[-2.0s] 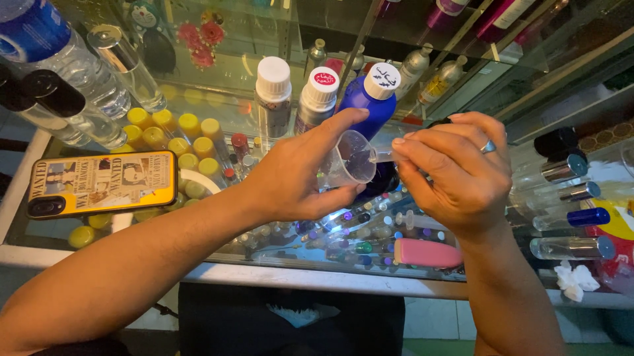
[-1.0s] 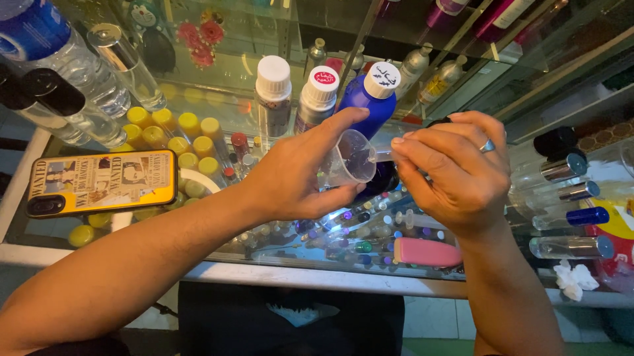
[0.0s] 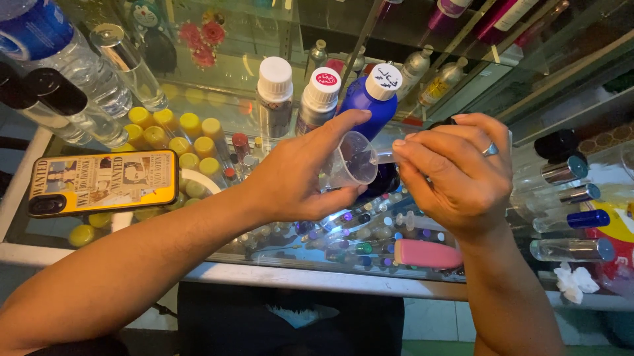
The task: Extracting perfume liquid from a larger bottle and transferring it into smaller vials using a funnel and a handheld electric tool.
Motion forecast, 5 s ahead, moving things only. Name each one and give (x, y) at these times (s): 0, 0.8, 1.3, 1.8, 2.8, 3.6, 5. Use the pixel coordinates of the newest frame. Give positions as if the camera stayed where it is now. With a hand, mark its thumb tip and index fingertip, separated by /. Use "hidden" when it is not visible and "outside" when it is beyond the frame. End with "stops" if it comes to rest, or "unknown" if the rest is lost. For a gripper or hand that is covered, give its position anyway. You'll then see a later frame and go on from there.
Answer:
clear graduated cylinder: (391, 155) (391, 156) (411, 151) (403, 156) (399, 159) (404, 151) (401, 161)
left hand: (358, 190)/(364, 115) (357, 190)/(363, 116) (356, 190)/(354, 129) (357, 191)/(356, 130) (354, 193)/(358, 131) (362, 188)/(359, 121) (359, 189)/(360, 128)
right hand: (399, 143)/(400, 145) (404, 142)/(399, 145) (418, 138)/(428, 139) (415, 137)/(407, 146) (412, 140)/(403, 150) (419, 140)/(411, 133) (416, 132)/(404, 146)

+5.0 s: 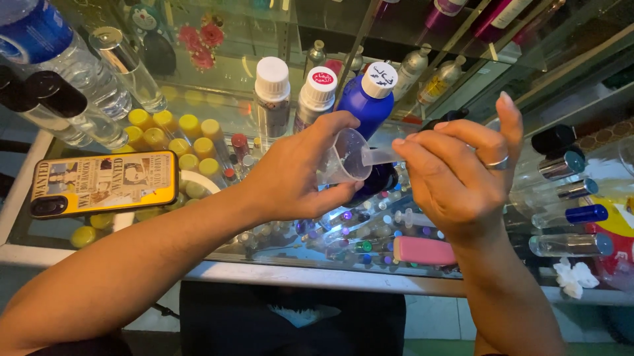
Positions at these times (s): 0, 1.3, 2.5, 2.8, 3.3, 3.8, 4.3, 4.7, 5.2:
clear plastic measuring cup: (342, 159) (346, 147) (354, 152) (342, 160) (312, 161) (292, 163) hidden hidden hidden
clear graduated cylinder: (390, 154) (471, 146) (471, 175) (495, 164) stops
black screw cap: (392, 179) (392, 179) (392, 179) (392, 179) (392, 179) (387, 178) (426, 146) (373, 162) (373, 162)
left hand: (356, 186)/(356, 126) (352, 174)/(349, 115) (351, 182)/(346, 127) (342, 191)/(348, 136) (306, 178)/(319, 141) (281, 175)/(279, 145) (290, 177)/(307, 130) (287, 170)/(298, 138) (291, 172)/(299, 138)
right hand: (411, 129)/(400, 143) (460, 148)/(502, 101) (469, 166)/(492, 136) (438, 150)/(455, 107) (397, 182)/(405, 147) (374, 197)/(376, 169) (409, 158)/(414, 116) (364, 186)/(387, 164) (367, 185)/(379, 165)

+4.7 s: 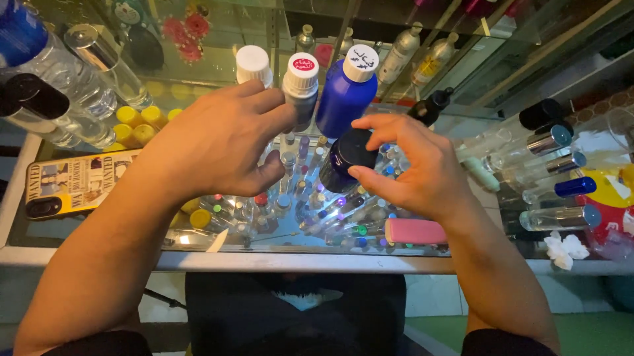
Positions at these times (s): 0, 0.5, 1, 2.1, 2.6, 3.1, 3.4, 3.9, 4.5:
clear plastic measuring cup: hidden hidden hidden hidden hidden hidden (264, 142) (264, 142) (292, 151)
dark blue wide-mouth bottle: (344, 166) (344, 166) (344, 166) (344, 166) (344, 166) (344, 166) (359, 162) (365, 147) (382, 131)
black screw cap: (358, 147) (357, 148) (357, 149) (357, 148) (356, 148) (361, 149) (369, 155) (382, 133) (400, 114)
left hand: (275, 160)/(284, 127) (279, 162)/(285, 127) (278, 164)/(278, 134) (278, 165)/(278, 136) (279, 166)/(287, 129) (328, 184)/(324, 133) (360, 222)/(367, 194) (301, 156)/(273, 108) (307, 163)/(301, 129)
right hand: (352, 172)/(373, 149) (354, 171)/(365, 150) (354, 169)/(365, 143) (351, 170)/(367, 149) (348, 181)/(362, 151) (352, 172)/(361, 145) (354, 186)/(352, 141) (366, 160)/(381, 122) (387, 142)/(401, 99)

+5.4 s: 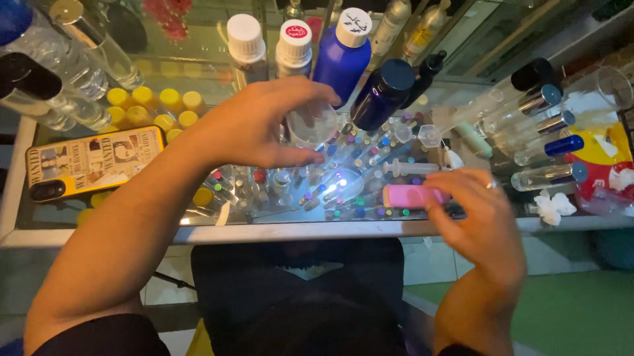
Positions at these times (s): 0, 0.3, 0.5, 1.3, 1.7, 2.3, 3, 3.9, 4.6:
clear plastic measuring cup: (310, 127) (311, 136) (306, 139) (301, 146) (319, 121) (329, 118) (326, 122) (319, 121) (308, 122)
pink handheld electric mixer: (415, 196) (413, 196) (412, 198) (451, 24) (442, 44) (476, 58) (543, 39) (474, 56) (438, 68)
left hand: (319, 163)/(336, 101) (316, 172)/(326, 113) (316, 170)/(324, 116) (319, 171)/(328, 135) (327, 152)/(325, 136) (319, 151)/(325, 130) (326, 151)/(339, 129) (322, 144)/(338, 142) (322, 145)/(345, 138)
right hand: (424, 200)/(425, 185) (413, 217)/(417, 186) (411, 210)/(415, 186) (433, 62)/outside (449, 66)/outside (463, 71)/outside (553, 51)/(594, 16) (474, 70)/(537, 24) (435, 77)/(491, 30)

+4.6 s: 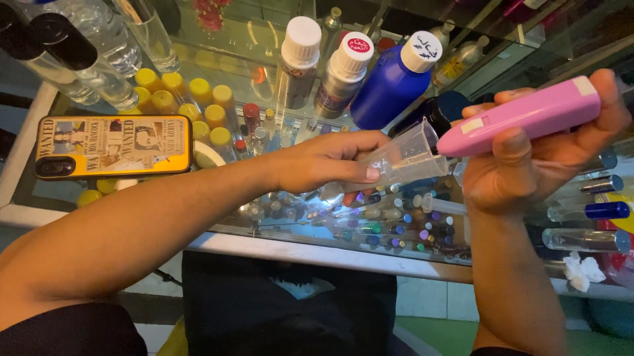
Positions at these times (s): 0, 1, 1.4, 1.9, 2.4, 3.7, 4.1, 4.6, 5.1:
pink handheld electric mixer: (520, 117) (521, 116) (558, 111) (517, 117) (512, 119) (546, 114) (522, 118) (519, 119) (559, 117)
left hand: (377, 178)/(399, 172) (378, 174)/(401, 166) (378, 174)/(404, 163) (377, 157)/(402, 160) (377, 155)/(398, 163) (379, 165)/(395, 172) (379, 166)/(394, 174) stops
right hand: (511, 125)/(599, 87) (518, 122)/(600, 86) (556, 129)/(622, 96) (513, 122)/(593, 90) (506, 128)/(583, 89) (545, 127)/(615, 92) (516, 125)/(596, 88) (515, 128)/(594, 91) (564, 131)/(614, 99)

